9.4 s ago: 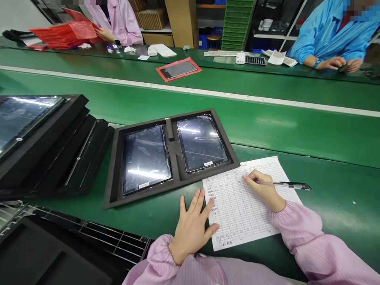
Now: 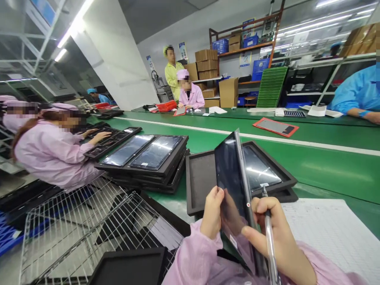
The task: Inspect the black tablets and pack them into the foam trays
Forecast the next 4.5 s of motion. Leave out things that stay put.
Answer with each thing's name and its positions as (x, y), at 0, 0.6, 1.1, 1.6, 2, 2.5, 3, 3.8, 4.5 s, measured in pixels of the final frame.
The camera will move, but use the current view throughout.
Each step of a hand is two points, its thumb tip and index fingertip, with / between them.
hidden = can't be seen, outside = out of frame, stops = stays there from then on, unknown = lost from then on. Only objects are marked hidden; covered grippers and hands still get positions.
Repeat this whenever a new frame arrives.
black tablet: (236, 198) (263, 221) (261, 221) (252, 213) (207, 165) (207, 171) (209, 171) (212, 175) (212, 175)
black and clear pen: (270, 237) (307, 261) (306, 267) (312, 264) (366, 261) outside (357, 235) (354, 231) (365, 223)
left hand: (223, 186)/(221, 196) (258, 204)/(253, 213) (256, 208)/(250, 213) (243, 196)/(236, 207) (197, 170)/(197, 170) (195, 175)/(191, 169) (200, 175)/(193, 173) (212, 178)/(203, 170) (209, 176)/(195, 170)
right hand: (244, 217)/(258, 214) (271, 246)/(288, 242) (271, 253)/(286, 249) (284, 252)/(297, 246) (339, 234)/(345, 235) (338, 223)/(324, 224) (304, 214)/(309, 220) (303, 214)/(316, 228) (315, 202)/(324, 216)

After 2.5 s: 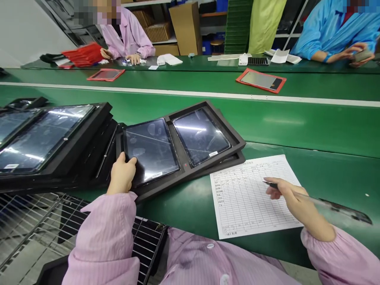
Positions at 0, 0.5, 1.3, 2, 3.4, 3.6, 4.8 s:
black tablet: (201, 135) (201, 135) (201, 135) (201, 135) (195, 134) (195, 134) (199, 195)
black and clear pen: (321, 203) (285, 188) (284, 183) (294, 176) (217, 140) (213, 141) (249, 224)
left hand: (134, 159)/(127, 152) (138, 159)/(131, 157) (155, 159)/(145, 150) (151, 158)/(130, 153) (200, 170)/(195, 157) (200, 170)/(195, 159) (185, 169)/(196, 172)
right hand: (274, 181)/(264, 180) (248, 176)/(253, 180) (249, 175)/(257, 185) (259, 164)/(265, 174) (215, 137)/(219, 133) (213, 136)/(217, 132) (219, 227)/(225, 199)

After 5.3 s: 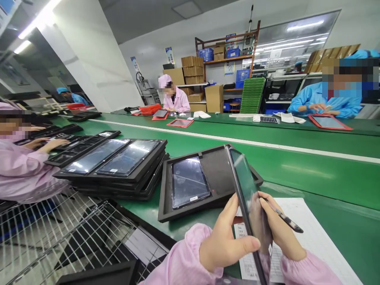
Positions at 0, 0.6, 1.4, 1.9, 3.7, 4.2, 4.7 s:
black tablet: (251, 210) (246, 193) (244, 198) (232, 238) (240, 196) (239, 191) (243, 204)
black and clear pen: (282, 215) (308, 203) (287, 230) (293, 242) (279, 226) (274, 213) (271, 207)
left hand: (261, 242)/(248, 187) (218, 185)/(224, 183) (222, 205)/(224, 201) (221, 206)/(221, 204) unknown
right hand: (257, 195)/(255, 194) (265, 188)/(259, 183) (254, 202)/(256, 201) (273, 220)/(267, 220) (237, 191)/(248, 198) (235, 186)/(247, 193) (246, 194)/(255, 188)

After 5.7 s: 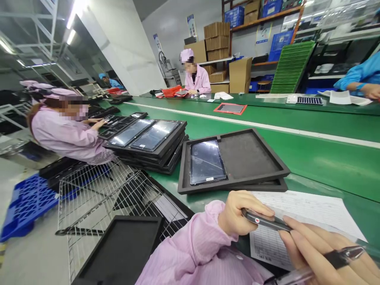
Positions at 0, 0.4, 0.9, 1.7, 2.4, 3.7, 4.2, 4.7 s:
black tablet: (267, 221) (267, 217) (258, 219) (289, 220) (233, 171) (331, 236) (326, 265) (323, 260)
black and clear pen: (318, 268) (312, 261) (301, 244) outside (365, 155) outside stops
clear protective film: hidden hidden hidden hidden hidden (331, 236) (326, 265) (323, 260)
left hand: (271, 217)/(275, 226) (263, 213)/(276, 218) (265, 216)/(274, 225) (250, 214)/(270, 213) (203, 180)/(206, 183) outside (288, 251)/(295, 242) outside
right hand: (285, 230)/(290, 238) (288, 225)/(288, 233) (280, 226)/(268, 230) (333, 218)/(327, 225) (365, 147)/(368, 153) (365, 226)/(351, 213) (375, 236)/(361, 232) (376, 251)/(367, 237)

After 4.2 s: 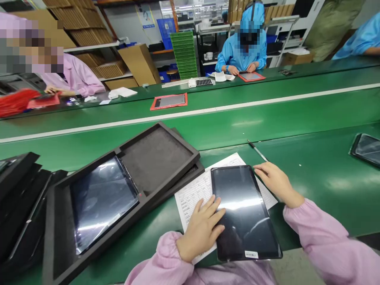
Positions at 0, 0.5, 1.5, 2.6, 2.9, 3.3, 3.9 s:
black tablet: (243, 212) (242, 209) (241, 209) (240, 205) (243, 213) (239, 227) (207, 267)
clear protective film: (243, 212) (242, 209) (211, 182) (250, 224) (245, 215) (239, 227) hidden
left hand: (222, 225)/(225, 211) (234, 270)/(229, 258) (188, 202)/(185, 208) (221, 239)/(223, 247) (220, 250)/(223, 245) (198, 219)/(195, 191) outside/(170, 255)
right hand: (255, 170)/(251, 171) (259, 179)/(254, 172) (266, 178)/(260, 178) (265, 193)/(267, 196) (251, 189)/(259, 191) (264, 212)/(261, 204) (251, 283)/(237, 248)

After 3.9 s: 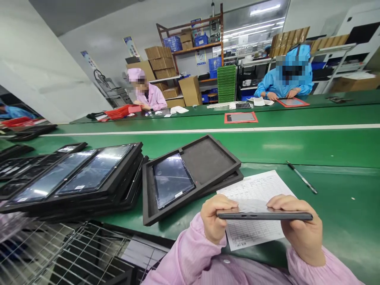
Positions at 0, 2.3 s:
black tablet: (264, 215) (248, 228)
left hand: (225, 224)/(234, 211) (245, 202)/(248, 217)
right hand: (295, 222)/(283, 211) (242, 189)/(237, 164)

